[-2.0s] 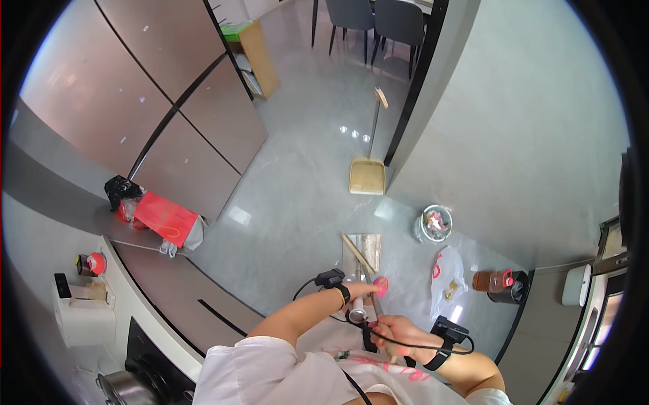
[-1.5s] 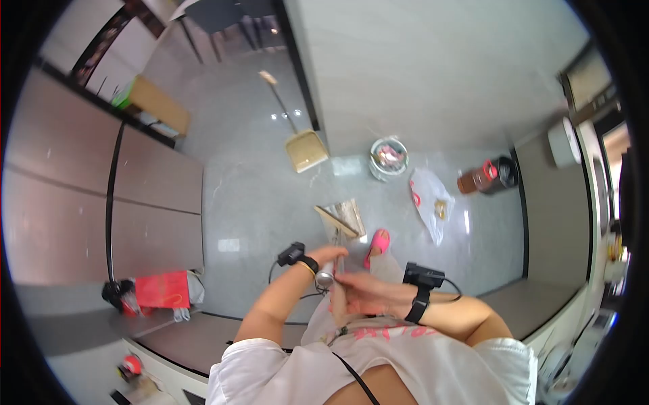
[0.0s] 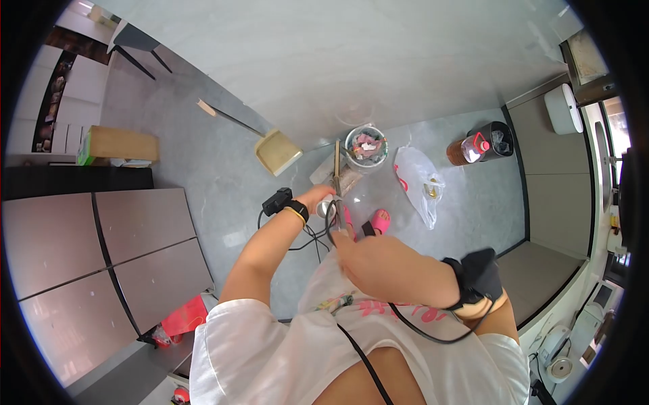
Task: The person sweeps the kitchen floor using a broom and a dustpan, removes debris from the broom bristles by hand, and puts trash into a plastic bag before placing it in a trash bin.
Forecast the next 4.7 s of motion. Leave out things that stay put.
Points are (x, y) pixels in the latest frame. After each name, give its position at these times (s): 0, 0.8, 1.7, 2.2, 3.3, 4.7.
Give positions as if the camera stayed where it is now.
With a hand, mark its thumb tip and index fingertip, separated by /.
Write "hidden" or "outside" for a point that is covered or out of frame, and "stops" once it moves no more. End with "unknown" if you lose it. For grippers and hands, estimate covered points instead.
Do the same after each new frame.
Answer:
broom with grey and beige handle: (338, 197) (342, 191) (301, 175) (318, 169) (400, 129) (403, 147)
flat mop with silver handle: (331, 192) (333, 184) (297, 172) (316, 165) (389, 134) (380, 146)
left hand: (336, 191)/(338, 196) (334, 173)/(334, 177) (288, 164)/(291, 165) (302, 167)/(311, 155) (361, 109)/(361, 116) (208, 156)/(208, 150)
right hand: (353, 268)/(343, 247) (329, 306)/(311, 293) (389, 244)/(385, 241) (396, 234)/(393, 231) (406, 113)/(407, 107) (383, 128)/(393, 115)

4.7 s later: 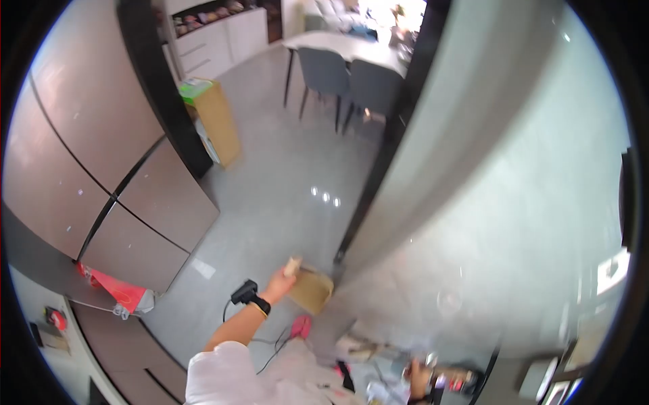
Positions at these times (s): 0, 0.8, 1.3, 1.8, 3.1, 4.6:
broom with grey and beige handle: (411, 369) (420, 346) (413, 344) (413, 344) (413, 344) hidden
flat mop with silver handle: (396, 354) (409, 340) (402, 338) (402, 338) (402, 338) hidden
beige long-handled dustpan: (309, 290) (338, 324) (336, 324) (332, 324) (332, 324) hidden
white plastic bag with red print: (385, 393) (385, 393) (385, 393) (385, 393) outside outside
left hand: (295, 276)/(297, 269) (360, 332)/(364, 321) (361, 331)/(360, 322) (363, 330)/(353, 319) outside outside
right hand: (417, 360)/(428, 354) (432, 349)/(432, 347) (385, 400)/(396, 396) outside outside unknown

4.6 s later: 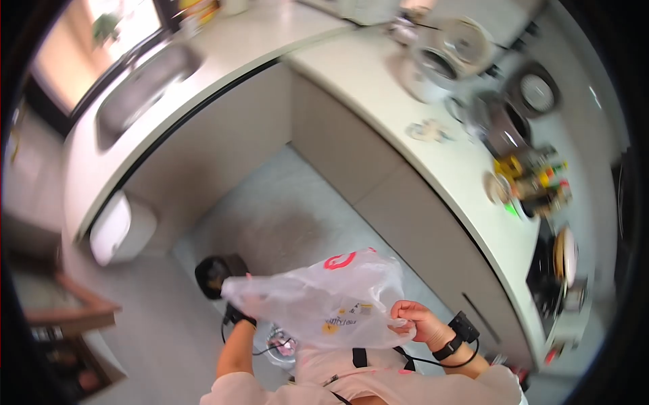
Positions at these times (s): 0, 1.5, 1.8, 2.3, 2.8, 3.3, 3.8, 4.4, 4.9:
white plastic bag with red print: (324, 302) (474, 391) (465, 375) (476, 379) (506, 382) (507, 381) (518, 375) (526, 383) hidden
left hand: (266, 291)/(259, 281) (514, 365)/(507, 367) (506, 351)/(506, 346) (517, 365)/(510, 367) (519, 385)/(519, 384) (517, 382)/(518, 381) (527, 378)/(530, 375) (534, 383)/(534, 381) (524, 365)/(523, 362)
right hand: (406, 310)/(400, 313) outside outside outside (514, 390)/(514, 387) (524, 384)/(524, 384) (529, 377)/(527, 379) (532, 388)/(526, 389) (538, 351)/(536, 349)

